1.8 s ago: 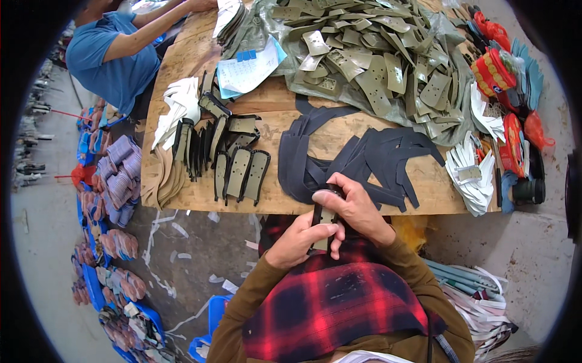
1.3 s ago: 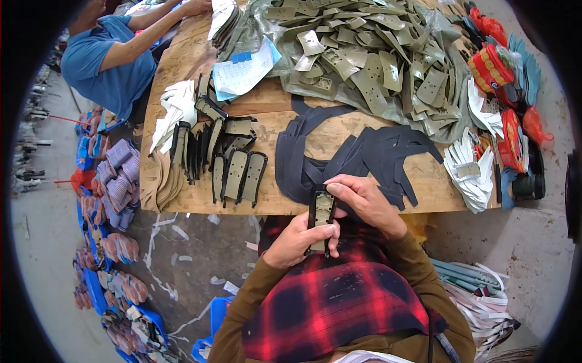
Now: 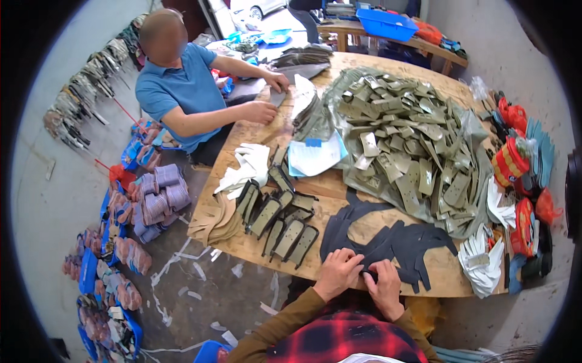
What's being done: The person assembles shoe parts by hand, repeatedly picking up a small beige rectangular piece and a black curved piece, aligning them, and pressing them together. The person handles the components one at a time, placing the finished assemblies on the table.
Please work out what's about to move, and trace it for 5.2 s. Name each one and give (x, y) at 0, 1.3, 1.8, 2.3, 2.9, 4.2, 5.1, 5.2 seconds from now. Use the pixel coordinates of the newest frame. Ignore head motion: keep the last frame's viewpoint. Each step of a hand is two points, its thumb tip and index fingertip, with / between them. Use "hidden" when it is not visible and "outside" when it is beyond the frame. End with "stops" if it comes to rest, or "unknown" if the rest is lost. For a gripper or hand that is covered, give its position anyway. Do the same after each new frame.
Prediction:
black curved strip: hidden hidden hidden hidden (377, 253) (350, 260) stops
left hand: (361, 267)/(362, 258) (366, 275)/(367, 266) (361, 273)/(361, 266) (359, 272)/(358, 267) (356, 273)/(355, 265) (355, 279)/(361, 278) (335, 257)/(345, 249) (334, 257)/(345, 249)
right hand: (367, 275)/(374, 270) (382, 276)/(394, 268) (390, 277)/(401, 270) (407, 284)/(410, 277) (399, 258)/(402, 267) (373, 277)/(375, 278) (447, 171)/(446, 159) (457, 170)/(453, 162)

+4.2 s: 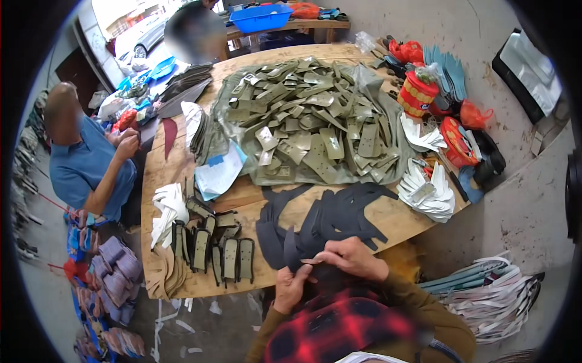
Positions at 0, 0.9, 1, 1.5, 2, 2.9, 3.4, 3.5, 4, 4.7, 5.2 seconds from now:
beige perforated plate: hidden (338, 131) (342, 128) (321, 181) (314, 244) (345, 216) (325, 235) (324, 236) (324, 238) (327, 264) (323, 260)
black curved strip: (293, 251) (295, 255) (296, 254) (269, 222) (289, 239) (309, 246) (299, 243) (298, 243) (296, 240) (297, 252) (312, 254)
left hand: (308, 266)/(313, 262) (276, 256)/(283, 244) (276, 256)/(282, 244) (255, 225)/(265, 216) (267, 240)/(283, 228) (288, 241)/(306, 228) (289, 245)/(308, 231) (288, 246)/(308, 231) (288, 246)/(308, 231) (296, 258)/(294, 255) (307, 263)/(308, 249)
right hand: (322, 257)/(325, 257) (351, 128)/(346, 118) (361, 124)/(355, 118) (346, 205)/(342, 181) (334, 224)/(331, 229) (341, 230)/(338, 219) (321, 248)/(319, 231) (320, 249)/(316, 232) (321, 250)/(316, 235) (331, 265)/(327, 254) (327, 267)/(323, 250)

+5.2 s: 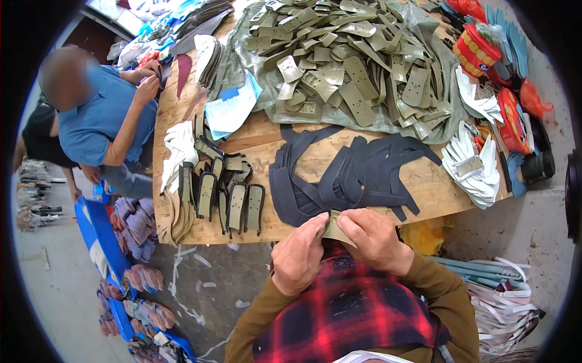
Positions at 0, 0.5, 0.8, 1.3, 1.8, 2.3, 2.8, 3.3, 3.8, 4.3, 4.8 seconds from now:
beige perforated plate: (337, 231) (340, 227) (333, 229) (329, 224) (312, 244) (314, 245) (318, 235) (322, 225) (322, 225) (335, 219) (331, 225)
black curved strip: (326, 221) (323, 219) (318, 230) (317, 224) (333, 206) (335, 209) (333, 209) (329, 210) (333, 216) (339, 207) (313, 218)
left hand: (318, 231)/(319, 217) (313, 230)/(331, 217) (325, 216)/(328, 212) (332, 231)/(337, 204) (317, 248)/(302, 235) (318, 249)/(307, 239) (313, 236)/(310, 233) (317, 227)/(313, 222) (321, 223)/(317, 216) (325, 224)/(325, 216) (331, 221)/(337, 213)
right hand: (343, 236)/(340, 218) (338, 239)/(336, 220) (331, 244)/(331, 222) (337, 227)/(332, 215) (333, 226)/(323, 215) (336, 215)/(343, 226) (329, 212)/(324, 210) (336, 210)/(328, 211) (366, 182)/(353, 175) (356, 202)/(342, 206) (341, 210)/(331, 208)

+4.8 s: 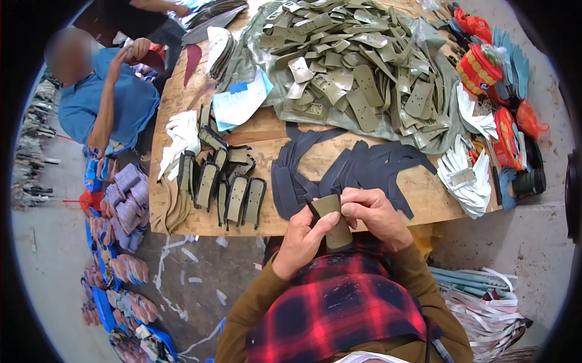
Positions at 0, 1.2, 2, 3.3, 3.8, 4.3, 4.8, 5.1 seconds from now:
beige perforated plate: (332, 221) (350, 244) (344, 219) (355, 218) (336, 211) (334, 212) (324, 216) (322, 218)
black curved strip: (315, 213) (332, 221) (344, 207) (346, 208) (340, 210) (326, 200) (318, 204) (317, 203)
left hand: (332, 217)/(337, 211) (336, 230)/(334, 217) (323, 206)/(318, 203) (348, 218)/(356, 224) (311, 205)/(345, 223) (331, 218)/(343, 222) (296, 204)/(338, 218) (285, 213)/(334, 232)
right hand: (343, 207)/(333, 205) (343, 235)/(344, 233) (358, 192)/(357, 201) (360, 180)/(352, 193) (347, 195)/(336, 171) (335, 208)/(333, 193) (328, 218)/(331, 187) (311, 226)/(321, 182)

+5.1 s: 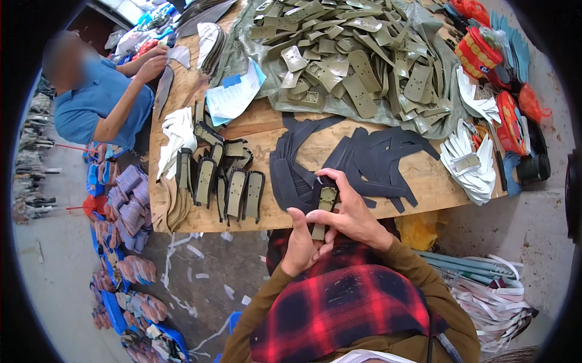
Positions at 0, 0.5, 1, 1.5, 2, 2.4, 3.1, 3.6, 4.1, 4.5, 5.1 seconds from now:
beige perforated plate: (324, 209) (219, 167) stops
black curved strip: (317, 194) (227, 166) stops
beige perforated plate: (360, 96) (360, 96) (360, 96) (355, 97) (388, 135) (359, 175) (337, 191) (340, 208) (339, 217) (340, 212) (337, 210)
black curved strip: hidden hidden (330, 178) (306, 183) (330, 198) (316, 194) (310, 185) (308, 179) (318, 210) (319, 216) (323, 196)
left hand: (284, 206)/(336, 223) (225, 176)/(195, 160) (330, 197)/(322, 192) (299, 192)/(311, 187) (308, 195)/(327, 181) (312, 192)/(328, 179) (308, 191)/(328, 178) (301, 191)/(322, 174) (318, 214)/(321, 203) (317, 220)/(322, 205) (323, 201)/(327, 196)
right hand: (312, 218)/(321, 171) (356, 191)/(360, 183) (338, 196)/(341, 191) (363, 103)/(367, 97) (392, 142)/(387, 132) (361, 189)/(361, 164) (342, 201)/(339, 183) (346, 212)/(349, 196) (347, 224)/(347, 208) (346, 219)/(347, 209) (336, 231)/(332, 206)

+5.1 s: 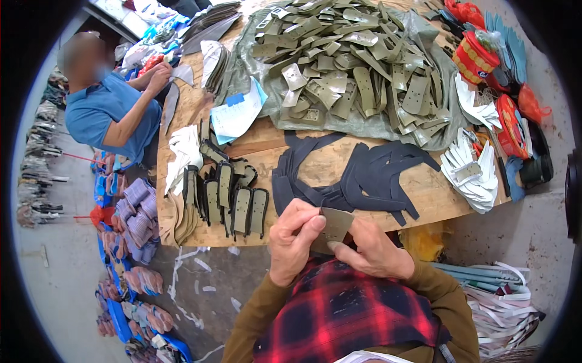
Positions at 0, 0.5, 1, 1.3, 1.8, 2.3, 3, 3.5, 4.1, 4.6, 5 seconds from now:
beige perforated plate: (334, 228) (338, 219) (327, 222) (315, 251) (318, 242) (327, 232) (322, 227) (323, 230) (336, 236) (340, 264) (339, 252)
black curved strip: (322, 213) (326, 213) (313, 227) (320, 204) (335, 216) (335, 216) (308, 222) (330, 217) (347, 251) (354, 276) (334, 241)
left hand: (321, 219)/(325, 213) (316, 208)/(328, 208) (330, 228)/(327, 206) (328, 250)/(310, 233) (317, 235)/(311, 235) (320, 228)/(316, 224) (330, 231)/(330, 218) (322, 215)/(312, 222) (316, 236)/(309, 219) (325, 256)/(321, 260) (324, 245)/(322, 249)
right hand: (335, 247)/(330, 223) (342, 233)/(335, 205) (332, 233)/(325, 208) (332, 224)/(320, 218) (326, 217)/(320, 213) (335, 215)/(327, 216) (333, 221)/(326, 219) (335, 200)/(334, 210) (339, 238)/(347, 238) (335, 258)/(335, 250) (339, 229)/(343, 227)

